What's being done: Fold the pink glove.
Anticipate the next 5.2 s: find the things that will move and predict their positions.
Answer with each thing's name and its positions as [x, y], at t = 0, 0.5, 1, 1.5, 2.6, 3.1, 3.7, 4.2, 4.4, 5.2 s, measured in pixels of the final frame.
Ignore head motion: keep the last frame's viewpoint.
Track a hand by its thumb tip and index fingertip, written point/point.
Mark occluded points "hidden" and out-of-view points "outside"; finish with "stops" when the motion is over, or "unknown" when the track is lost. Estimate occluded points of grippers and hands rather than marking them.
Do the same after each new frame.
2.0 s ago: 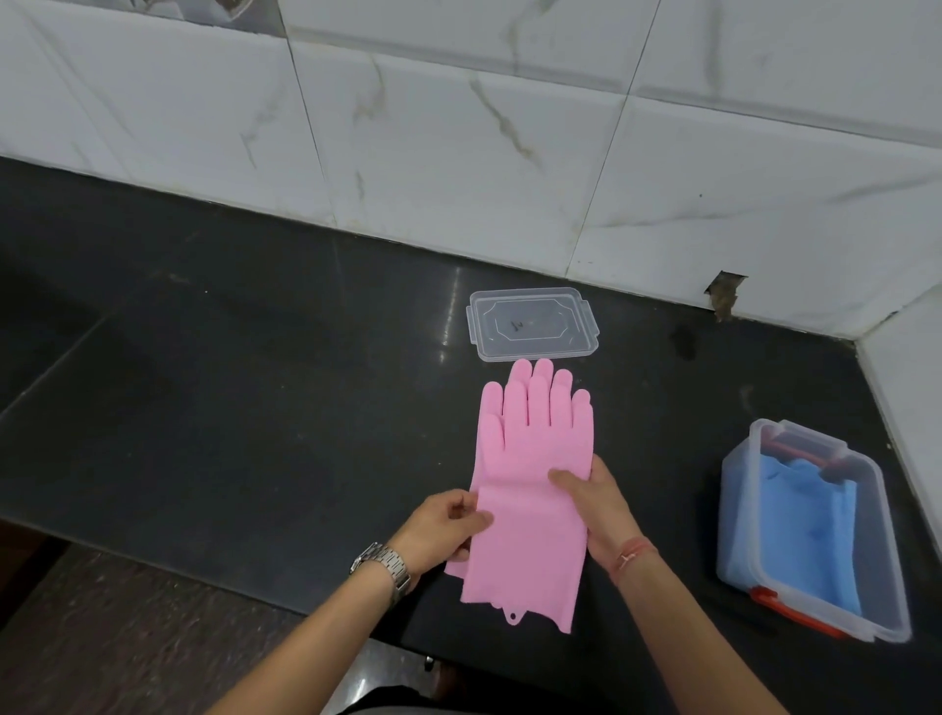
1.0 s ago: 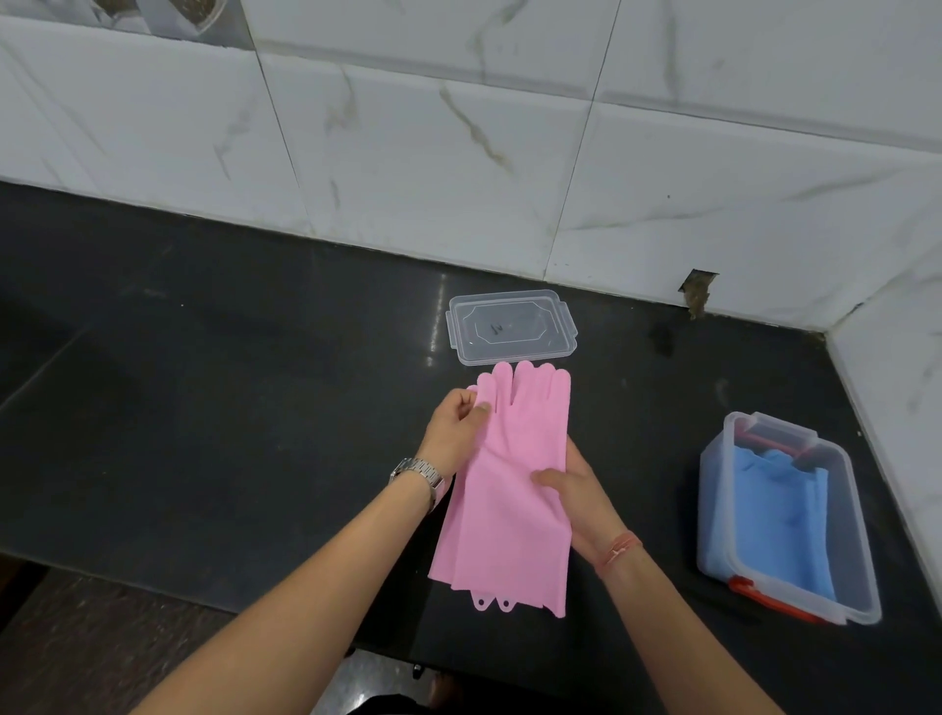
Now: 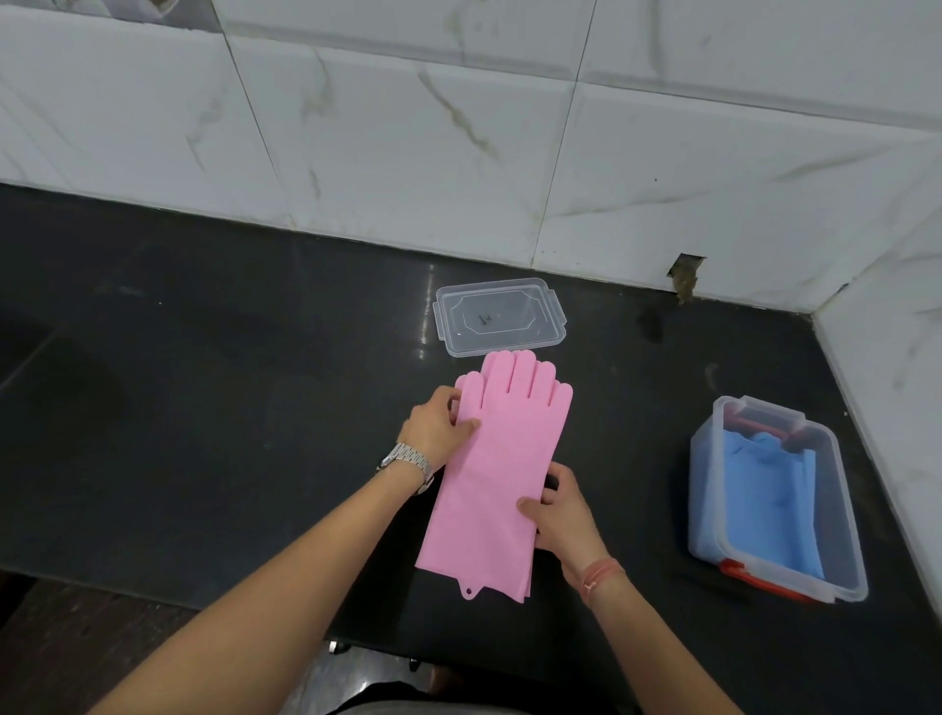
pink rubber gloves: [496, 473] [495, 477] [493, 482] [507, 458] [521, 451] [514, 446] [509, 445] [512, 444] [512, 443] [512, 461]
left hand: [476, 421]/[459, 398] [455, 490]/[442, 452] [433, 500]/[468, 469] [468, 495]/[482, 480] [489, 433]/[476, 447] [480, 425]/[470, 415] [510, 431]/[515, 393] [511, 428]/[514, 391] [510, 426]/[513, 389] [483, 458]/[440, 425]
right hand: [518, 498]/[534, 466] [518, 513]/[542, 473] [513, 499]/[504, 490] [542, 512]/[524, 475] [546, 480]/[550, 466] [555, 456]/[558, 412] [525, 431]/[534, 391] [524, 428]/[531, 386] [525, 426]/[529, 385] [537, 469]/[542, 467]

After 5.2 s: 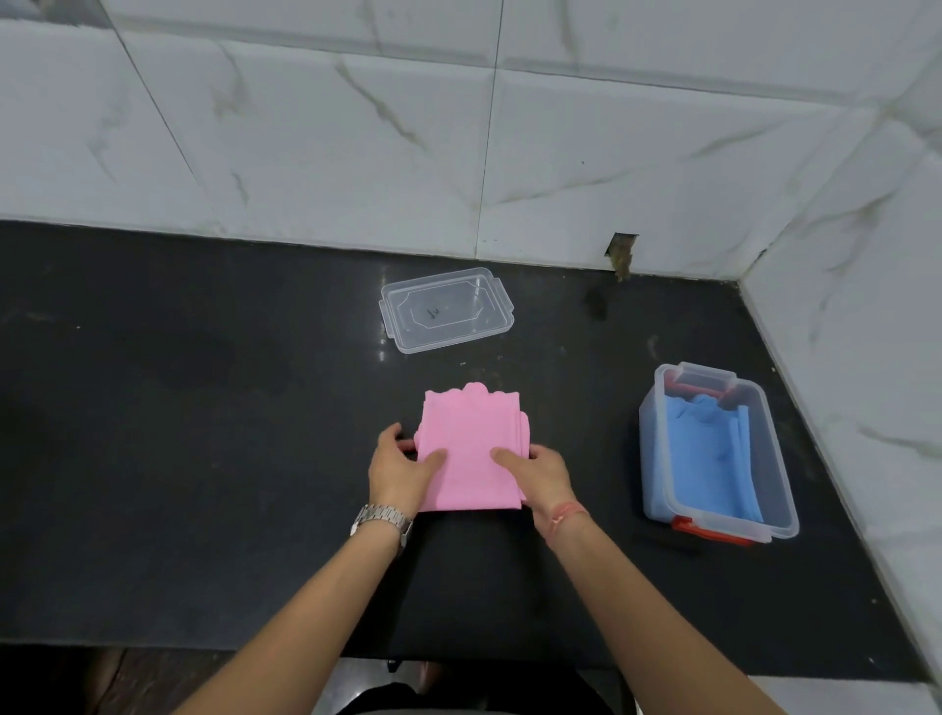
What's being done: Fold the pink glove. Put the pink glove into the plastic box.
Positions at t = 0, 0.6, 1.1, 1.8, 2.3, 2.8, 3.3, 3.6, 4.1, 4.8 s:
pink rubber gloves: [471, 450] [496, 493] [513, 505] [665, 432] [713, 427] [713, 430] [707, 451] [727, 468] [713, 450] [701, 447]
left hand: [441, 451]/[396, 423] [484, 480]/[486, 477] [508, 501]/[501, 498] [667, 447]/[644, 422] [708, 442]/[697, 415] [725, 466]/[687, 388] [701, 438]/[707, 394] [724, 460]/[747, 419] [751, 443]/[745, 401] [749, 457]/[738, 402]
right hand: [495, 455]/[501, 452] [517, 493]/[508, 457] [536, 487]/[529, 475] [686, 429]/[699, 412] [735, 429]/[732, 419] [713, 432]/[720, 417] [712, 430]/[711, 451] [753, 432]/[761, 419] [764, 447]/[750, 441] [754, 455]/[749, 446]

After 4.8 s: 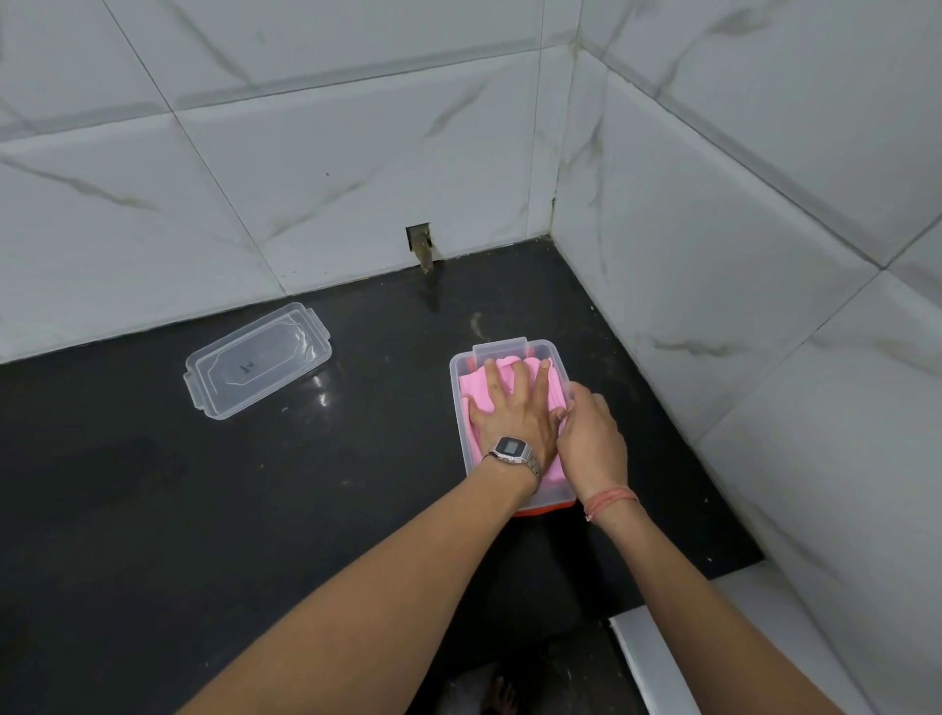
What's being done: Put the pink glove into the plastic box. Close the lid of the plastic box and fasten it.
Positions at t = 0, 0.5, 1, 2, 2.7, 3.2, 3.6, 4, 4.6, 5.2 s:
pink rubber gloves: [515, 413] [511, 412] [515, 424] [515, 423] [404, 463] [384, 460] [364, 456] stops
clear plastic box with red latches: [515, 426] [513, 425] [516, 426] [519, 426] [409, 464] [393, 461] [388, 455] stops
clear plastic lid: [258, 360] [258, 360] [258, 360] [258, 360] [258, 360] [258, 360] [258, 360] [260, 363] [230, 381] [388, 446]
left hand: [557, 407]/[537, 358] [548, 429]/[538, 366] [475, 400]/[490, 352] [476, 384]/[468, 353] [374, 423]/[345, 416] [385, 433]/[378, 384] [362, 397]/[358, 374] [235, 410]/[229, 405] [167, 437]/[176, 451] [324, 487]/[322, 460]
right hand: [560, 404]/[559, 396] [558, 406]/[563, 390] [545, 415]/[532, 374] [537, 401]/[564, 383] [439, 418]/[457, 409] [425, 423]/[401, 365] [395, 407]/[400, 354] [421, 423]/[435, 397] [415, 420]/[442, 375] [429, 424]/[417, 380]

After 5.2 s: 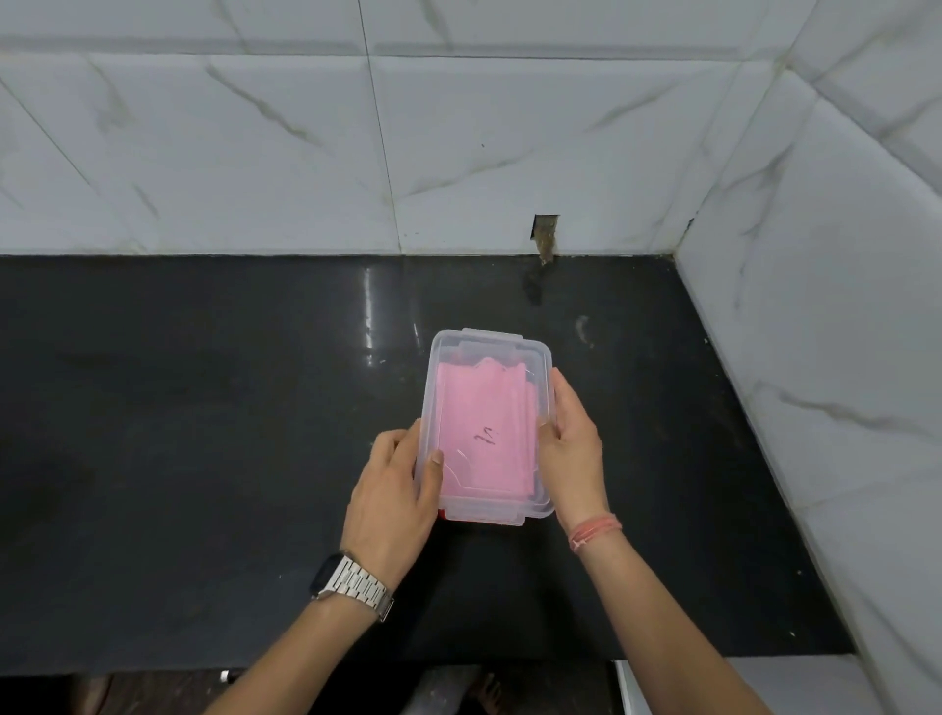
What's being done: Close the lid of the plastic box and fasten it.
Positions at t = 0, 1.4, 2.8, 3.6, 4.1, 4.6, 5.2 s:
clear plastic box with red latches: [487, 432] [486, 437] [484, 433] [458, 443] [484, 496] [483, 514] [502, 458]
clear plastic lid: [487, 425] [487, 433] [484, 428] [456, 441] [485, 495] [484, 516] [504, 459]
left hand: [435, 447]/[430, 420] [450, 324]/[452, 354] [455, 421]/[420, 387] [496, 409]/[507, 362] [493, 418]/[472, 426] [462, 435]/[444, 454] [479, 457]/[491, 444]
right hand: [536, 414]/[534, 368] [517, 326]/[515, 346] [518, 414]/[537, 437] [567, 415]/[540, 423] [548, 453]/[554, 446] [534, 424]/[537, 392] [567, 528]/[559, 520]

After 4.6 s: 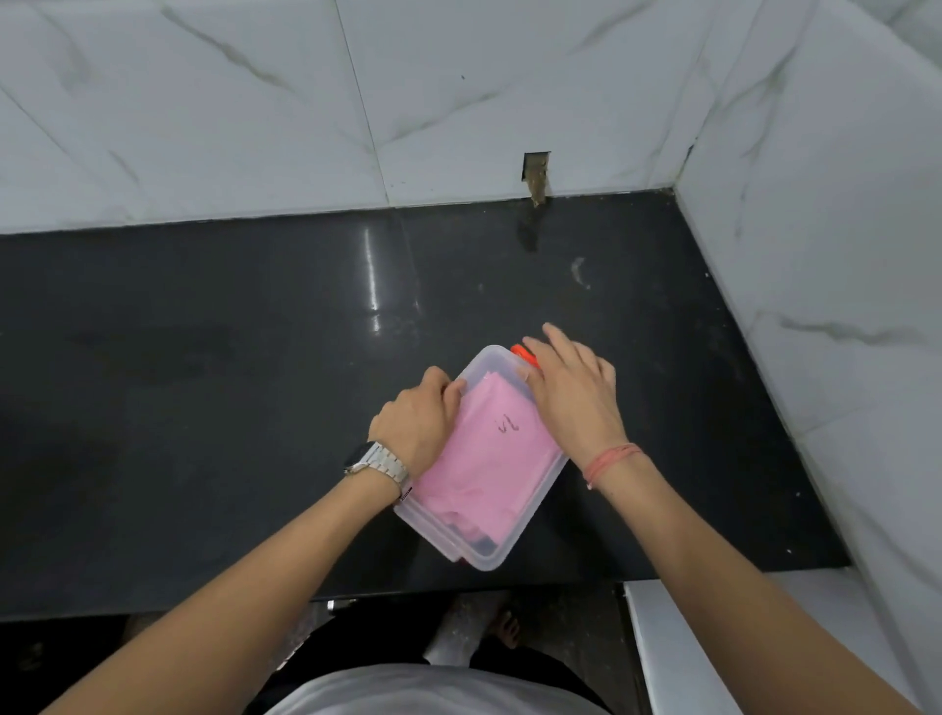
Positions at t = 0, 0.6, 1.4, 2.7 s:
clear plastic box with red latches: [483, 456] [498, 400] [496, 401] [631, 360]
clear plastic lid: [483, 456] [498, 399] [498, 398] [634, 356]
left hand: [455, 377]/[440, 399] [471, 396]/[483, 383] [510, 493]/[508, 457] [595, 350]/[563, 310]
right hand: [528, 363]/[530, 332] [562, 459]/[556, 455] [536, 488]/[541, 464] [704, 384]/[707, 351]

